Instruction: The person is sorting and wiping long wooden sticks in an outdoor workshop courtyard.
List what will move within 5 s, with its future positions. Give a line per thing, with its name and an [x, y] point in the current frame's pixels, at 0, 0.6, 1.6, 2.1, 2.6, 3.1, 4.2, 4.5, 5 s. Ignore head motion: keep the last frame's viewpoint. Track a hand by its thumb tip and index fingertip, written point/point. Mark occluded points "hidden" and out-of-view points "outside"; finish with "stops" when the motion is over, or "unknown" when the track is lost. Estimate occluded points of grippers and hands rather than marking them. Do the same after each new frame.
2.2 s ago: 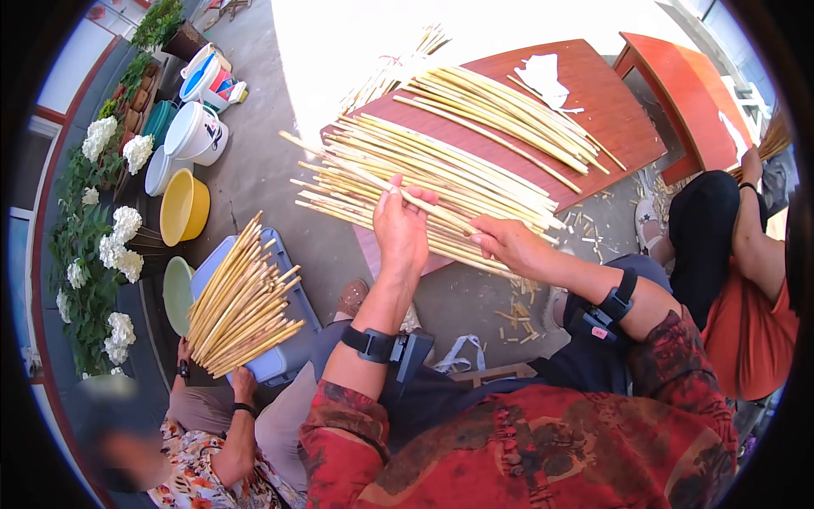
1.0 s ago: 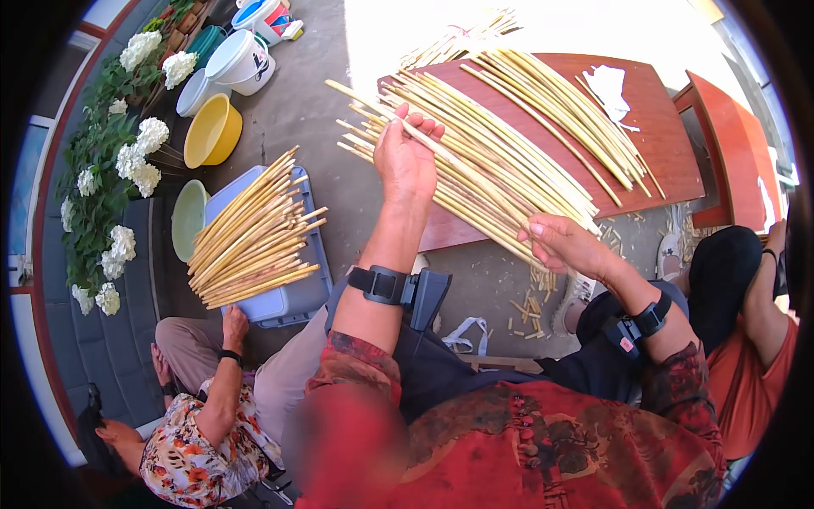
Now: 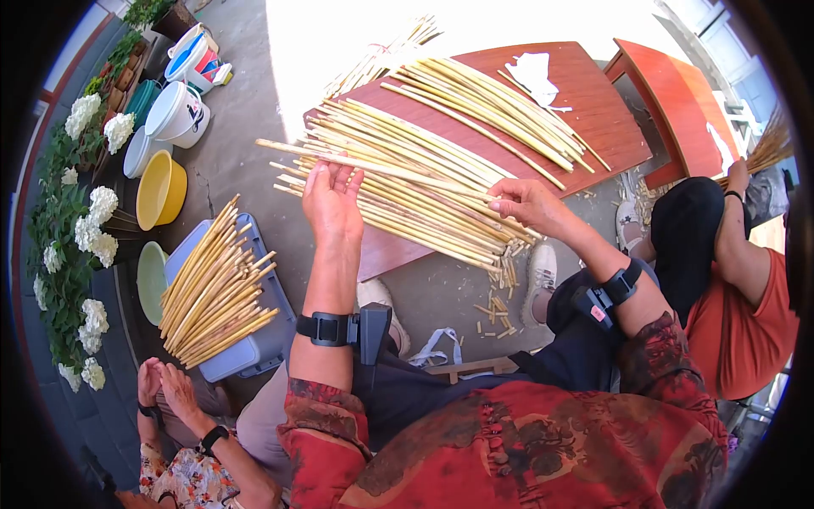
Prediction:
long pale wooden stick: [388, 171] [400, 149] hidden hidden hidden hidden hidden hidden hidden
long pale wooden stick: [480, 127] [480, 127] [463, 121] [459, 122] [404, 124] [425, 223] [434, 202] [412, 186] [427, 315]
left hand: [324, 168]/[334, 155] [357, 171]/[369, 162] [388, 151]/[403, 147] [406, 150]/[421, 148] [451, 162]/[462, 159] [312, 144]/[337, 135] [470, 225]/[490, 211] [488, 284]/[488, 244] [289, 240]/[305, 209]
right hand: [491, 201]/[489, 204] [490, 189]/[482, 179] [545, 173]/[545, 166] [539, 172]/[538, 169] [495, 204]/[490, 214] [542, 318]/[529, 326] [535, 306]/[529, 301] [507, 317]/[498, 313] [545, 400]/[552, 387]

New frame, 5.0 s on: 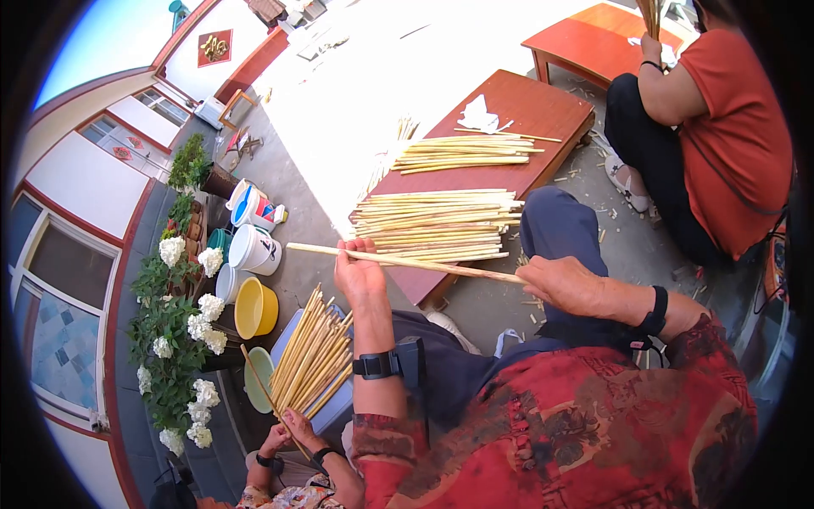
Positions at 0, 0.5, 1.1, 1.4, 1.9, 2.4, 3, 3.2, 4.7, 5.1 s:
long pale wooden stick: [420, 263] [384, 216] [439, 263] [395, 214] [406, 176] [398, 172] [416, 191] [416, 197] [421, 203] [417, 191]
left hand: [340, 249]/[346, 236] [433, 225]/[441, 212] [315, 253]/[325, 239] [390, 207]/[400, 194] [430, 177]/[444, 170] [420, 178]/[426, 170] [381, 192]/[386, 185] [359, 203]/[365, 196] [368, 205]/[374, 198] [438, 193]/[442, 188]
right hand: [529, 292]/[527, 279] [481, 260]/[484, 252] [554, 284]/[549, 268] [497, 246]/[495, 236] [493, 223]/[492, 228] [446, 188]/[449, 193] [460, 194]/[464, 191] [473, 195]/[475, 192] [465, 205]/[470, 201] [456, 202]/[455, 196]

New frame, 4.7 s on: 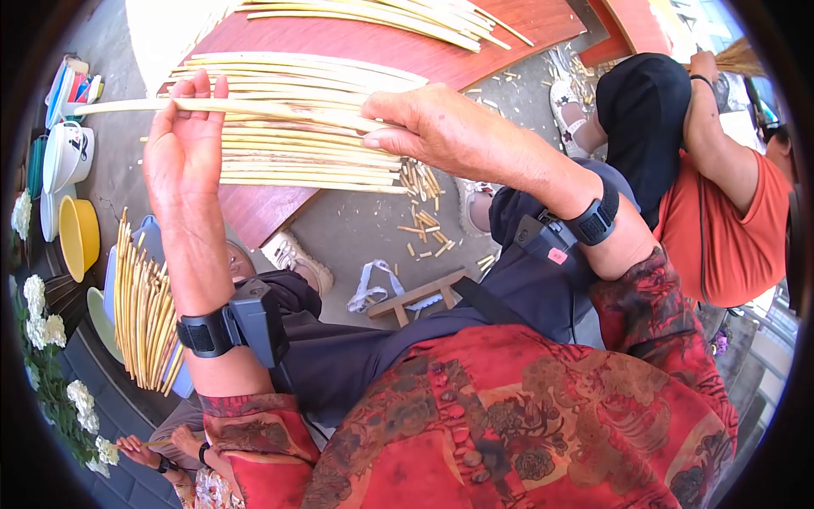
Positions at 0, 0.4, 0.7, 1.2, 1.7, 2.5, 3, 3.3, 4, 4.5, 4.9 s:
long pale wooden stick: [267, 109] [263, 84] [237, 116] [251, 104] [230, 102] [246, 103] [224, 113] [221, 110] [234, 109] [262, 93] [266, 85]
left hand: [162, 108]/[175, 89] [313, 94]/[322, 74] [166, 115]/[178, 96] [286, 113]/[292, 91] [283, 113]/[284, 91] [126, 150]/[132, 128] [189, 116]/[198, 94] [149, 130]/[159, 108] [219, 110]/[232, 87] [152, 130]/[162, 108] [142, 130]/[153, 109]
right hand: [375, 142]/[385, 126] [355, 128]/[353, 107] [386, 158]/[393, 143] [369, 162]/[383, 160] [355, 157]/[340, 129] [444, 99]/[436, 87] [391, 133]/[386, 121] [406, 123]/[397, 97] [385, 122]/[370, 97] [421, 87]/[403, 62] [418, 83]/[400, 62]

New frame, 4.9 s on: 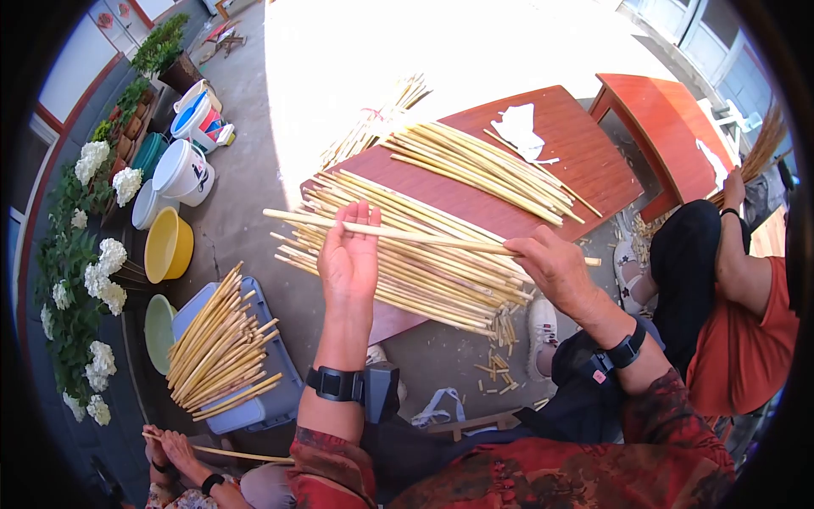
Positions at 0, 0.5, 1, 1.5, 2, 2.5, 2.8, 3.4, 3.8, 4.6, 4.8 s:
long pale wooden stick: [432, 239] [416, 230] [424, 238] [454, 247] [464, 240] [446, 240] [441, 236] [458, 238] [455, 250] [442, 254] [439, 254]
left hand: [320, 223]/[328, 210] [429, 232]/[434, 213] [396, 221]/[404, 204] [428, 234]/[427, 218] [454, 235]/[458, 219] [441, 229]/[447, 225] [453, 238]/[454, 224] [444, 234]/[446, 219] [423, 227]/[427, 212] [299, 219]/[308, 203] [334, 221]/[342, 202]
right hand: [525, 262]/[518, 248] [491, 275]/[482, 276] [490, 294]/[483, 282] [515, 292]/[512, 273] [514, 274]/[510, 255] [512, 266]/[509, 248] [503, 269]/[501, 252] [501, 281]/[498, 262] [503, 287]/[503, 270] [518, 279]/[513, 268] [503, 283]/[498, 269]

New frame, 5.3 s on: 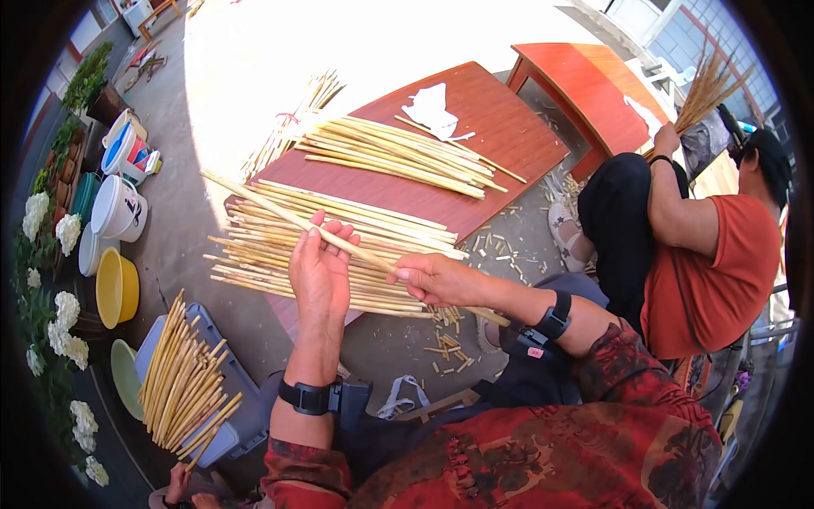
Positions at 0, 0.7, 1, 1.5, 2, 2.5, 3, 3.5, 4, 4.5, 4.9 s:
long pale wooden stick: [356, 251] [360, 255] [365, 249] [362, 264] [372, 263] [371, 268] [375, 245] [365, 247] [369, 249] [371, 247] [358, 249]
left hand: [291, 227]/[302, 210] [313, 227]/[323, 210] [314, 225]/[326, 208] [257, 216]/[266, 197] [287, 215]/[291, 198] [249, 220]/[259, 202] [291, 220]/[305, 204] [295, 222]/[306, 207] [324, 233]/[337, 218] [343, 240]/[352, 223] [307, 231]/[318, 217]
right hand: [402, 277]/[392, 291] [412, 280]/[400, 295] [413, 273]/[403, 292] [428, 293]/[416, 305] [420, 288]/[403, 296] [417, 296]/[402, 294] [424, 278]/[413, 258] [420, 278]/[407, 254] [411, 277]/[399, 253] [419, 276]/[403, 251] [414, 277]/[395, 255]

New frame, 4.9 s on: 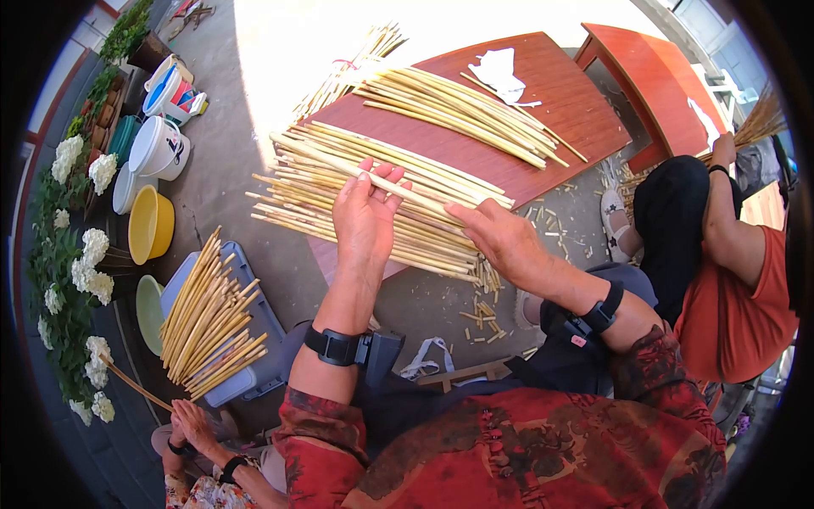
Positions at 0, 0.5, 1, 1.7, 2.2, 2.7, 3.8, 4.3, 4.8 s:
long pale wooden stick: [417, 199] [377, 208] [385, 183] [387, 184] [372, 195] [384, 196] [391, 186] [401, 186] [390, 171]
left hand: [365, 174]/[376, 161] [290, 165]/[301, 147] [367, 174]/[381, 163] [374, 178]/[385, 163] [306, 175]/[318, 160] [257, 183]/[266, 166] [416, 199]/[425, 186] [399, 182]/[409, 172] [450, 211]/[452, 195]
right hand: [471, 236]/[456, 210] [466, 266]/[454, 251] [474, 239]/[465, 216] [479, 233]/[468, 210] [490, 236]/[480, 217] [510, 230]/[500, 210] [471, 235]/[462, 214] [473, 244]/[456, 242] [469, 238]/[462, 229]

